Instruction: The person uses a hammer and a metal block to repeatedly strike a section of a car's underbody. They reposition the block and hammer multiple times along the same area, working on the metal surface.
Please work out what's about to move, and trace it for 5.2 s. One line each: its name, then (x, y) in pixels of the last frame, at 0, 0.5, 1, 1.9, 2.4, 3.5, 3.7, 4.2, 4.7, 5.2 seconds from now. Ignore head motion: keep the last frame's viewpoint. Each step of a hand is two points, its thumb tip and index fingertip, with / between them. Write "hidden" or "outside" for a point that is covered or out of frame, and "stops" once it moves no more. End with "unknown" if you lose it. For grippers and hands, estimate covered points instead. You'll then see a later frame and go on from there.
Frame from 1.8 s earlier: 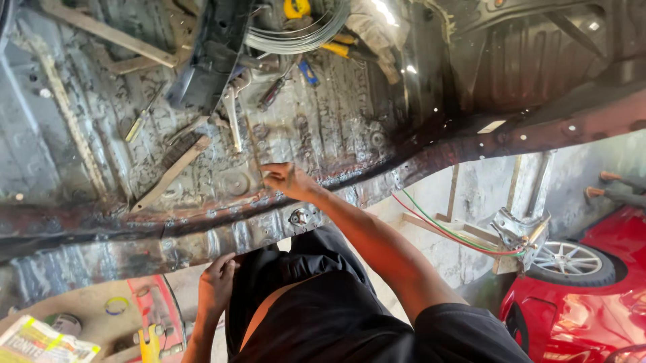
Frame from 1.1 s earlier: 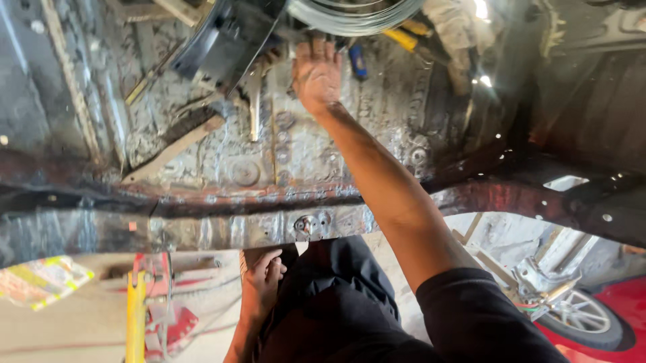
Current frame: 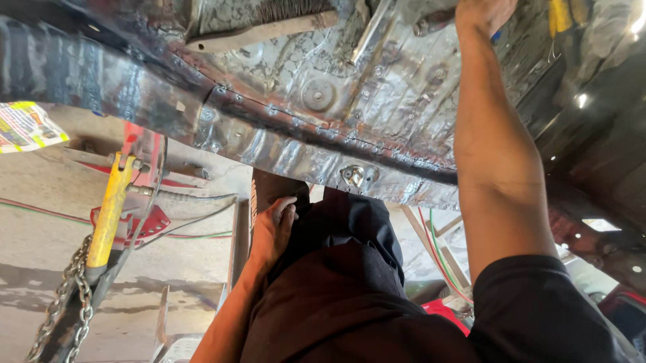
yellow-handled hammer: (560, 30) (560, 30) (556, 17) (427, 107) (318, 236) (384, 143) (380, 148) (322, 163) (309, 162) (364, 211)
dark steel dolly block: hidden (325, 189) hidden hidden (242, 239) (280, 160) (281, 157) (286, 152) (286, 155) (285, 148)
left hand: (291, 207)/(294, 198) (330, 191)/(330, 174) (297, 216)/(297, 203) (265, 245)/(272, 236) (249, 235)/(255, 224) (263, 149)/(287, 140) (262, 144)/(286, 140) (273, 131)/(299, 141) (273, 136)/(300, 145) (279, 126)/(297, 135)

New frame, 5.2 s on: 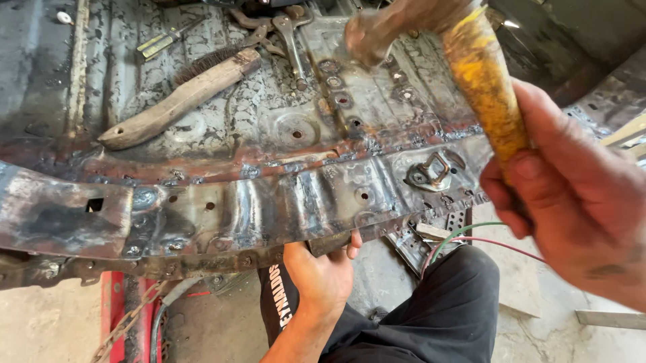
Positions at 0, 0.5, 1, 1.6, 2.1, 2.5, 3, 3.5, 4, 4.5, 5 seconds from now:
yellow-handled hammer: (472, 66) (352, 183) (357, 164) (364, 199) (396, 181) (360, 206) (362, 169) (339, 172) (415, 179) (460, 157) (439, 183)
dark steel dolly block: (329, 243) (329, 245) (329, 247) (327, 244) (326, 249) (323, 250) (322, 248) (324, 245) (363, 238) (353, 244) (358, 239)
left hand: (300, 218)/(328, 209) (295, 222)/(327, 214) (293, 221)/(326, 211) (292, 218)/(330, 207) (291, 218)/(328, 206) (291, 218)/(325, 208) (288, 215)/(320, 206) (291, 214)/(319, 200) (342, 212)/(367, 219) (336, 218)/(363, 224) (336, 213)/(372, 220)
right hand: (477, 175)/(456, 106) (411, 211)/(392, 158) (414, 216)/(393, 165) (438, 237)/(427, 197) (451, 241)/(439, 184) (460, 251)/(443, 205) (415, 224)/(401, 171) (416, 235)/(401, 179) (482, 231)/(463, 183) (521, 222)/(511, 186) (477, 230)/(468, 187)

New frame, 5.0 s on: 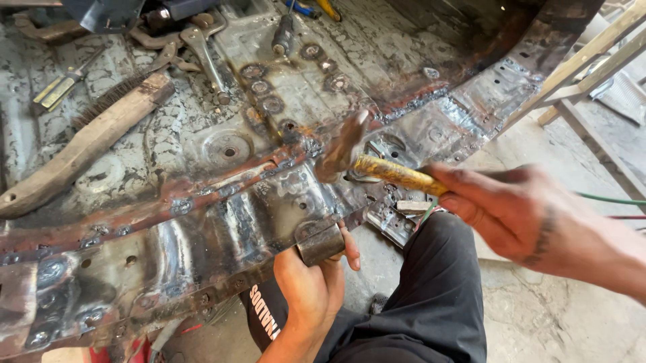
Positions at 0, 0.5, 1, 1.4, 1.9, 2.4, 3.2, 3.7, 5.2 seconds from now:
yellow-handled hammer: (382, 169) (421, 271) (352, 259) (351, 249) (348, 248) (356, 246) (338, 261) (352, 287) (346, 244)
dark steel dolly block: (320, 243) (300, 313) (254, 236) (257, 213) (309, 184) (312, 180) (300, 176) (298, 171) (259, 172)
left hand: (291, 222)/(331, 220) (287, 337)/(293, 289) (271, 268)/(257, 222) (275, 234)/(268, 192) (323, 210)/(320, 166) (315, 205)/(322, 157) (301, 202)/(307, 160) (301, 198)/(307, 157) (262, 196)/(261, 153)
right hand: (428, 210)/(412, 167) (475, 302)/(474, 281) (407, 287)/(391, 265) (410, 288)/(392, 271) (410, 296)/(389, 268) (413, 282)/(390, 247) (408, 290)/(383, 265) (406, 309)/(386, 286) (420, 296)/(405, 286)

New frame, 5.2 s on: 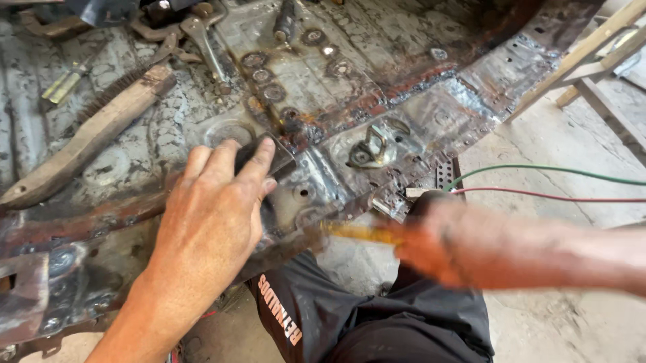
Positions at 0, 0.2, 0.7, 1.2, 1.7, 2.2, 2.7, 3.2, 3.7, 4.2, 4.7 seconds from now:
yellow-handled hammer: (353, 232) (355, 256) (380, 291) (365, 239) (360, 256) (384, 293) (363, 222) (304, 283) (250, 292) (265, 297) (259, 297)
dark steel dolly block: (260, 158) (271, 165) (323, 166) (324, 171) (306, 177) (283, 153) (294, 148) (133, 220) (125, 228) (126, 226) (114, 233)
left hand: (264, 183)/(262, 139) (271, 191)/(275, 145) (326, 197)/(333, 154) (324, 206)/(331, 163) (310, 206)/(318, 162) (291, 178)/(289, 135) (300, 171)/(308, 132) (142, 259)/(124, 207) (128, 256)/(129, 213) (130, 255)/(129, 212) (122, 253)/(106, 207)
right hand: (430, 283)/(414, 273) (418, 288)/(387, 260) (436, 311)/(412, 286) (450, 285)/(404, 245) (441, 280)/(398, 241) (420, 306)/(403, 289) (419, 260)/(389, 232) (377, 293)/(340, 268) (313, 314)/(282, 273) (334, 317)/(311, 283) (323, 319)/(306, 287)

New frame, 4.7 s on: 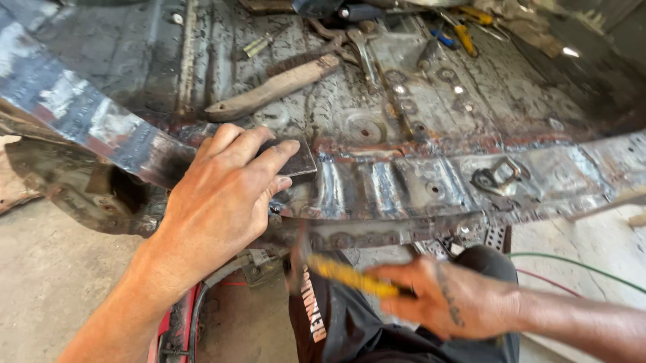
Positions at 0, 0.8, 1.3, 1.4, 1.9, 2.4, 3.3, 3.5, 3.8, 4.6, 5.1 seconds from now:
yellow-handled hammer: (335, 271) (394, 189) (363, 171) (361, 153) (345, 151) (365, 84) (341, 162) (379, 85) (343, 151) (352, 123) (339, 144)
dark steel dolly block: (288, 161) (286, 251) (316, 223) (313, 224) (309, 218) (310, 217) (308, 224) (300, 225) (301, 227) (311, 218) (309, 218)
left hand: (285, 179)/(293, 140) (265, 258)/(276, 227) (295, 220)/(303, 201) (295, 218)/(302, 208) (298, 217)/(300, 201) (299, 216)/(303, 198) (300, 220)/(298, 193) (291, 229)/(291, 203) (293, 228)/(292, 204) (298, 217)/(297, 199) (300, 215)/(300, 200)
right hand: (395, 312)/(375, 281) (447, 242)/(430, 195) (424, 208)/(404, 161) (418, 197)/(397, 149) (407, 178)/(371, 131) (410, 138)/(391, 90) (418, 175)/(390, 147) (412, 147)/(391, 99) (404, 183)/(373, 151) (393, 152)/(369, 101) (403, 165)/(382, 134)

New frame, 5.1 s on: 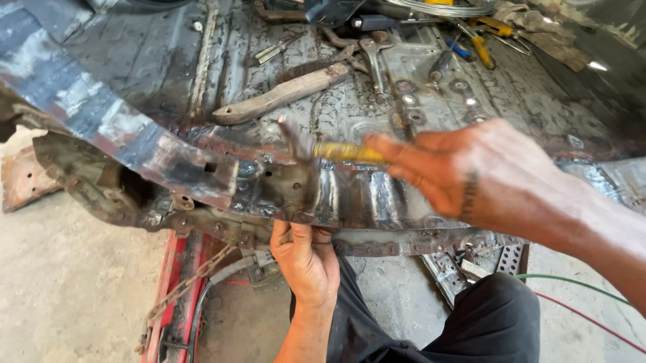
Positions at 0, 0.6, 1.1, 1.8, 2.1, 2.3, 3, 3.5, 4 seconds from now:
yellow-handled hammer: (338, 152) (338, 160) (348, 139) (351, 171) (340, 196) (371, 131) (350, 185) (345, 147) (347, 187)
left hand: (298, 220)/(301, 206) (296, 220)/(296, 205) (298, 224)/(298, 209) (299, 221)/(300, 210) (301, 222)/(301, 202) (299, 221)/(300, 207) (296, 220)/(300, 209) (298, 221)/(302, 213) (287, 228)/(293, 216)
right hand: (402, 176)/(382, 144) (390, 186)/(354, 136) (402, 183)/(378, 141) (407, 223)/(391, 174) (403, 233)/(392, 177) (404, 229)/(406, 160) (413, 229)/(393, 183) (403, 210)/(380, 154) (405, 235)/(390, 182)

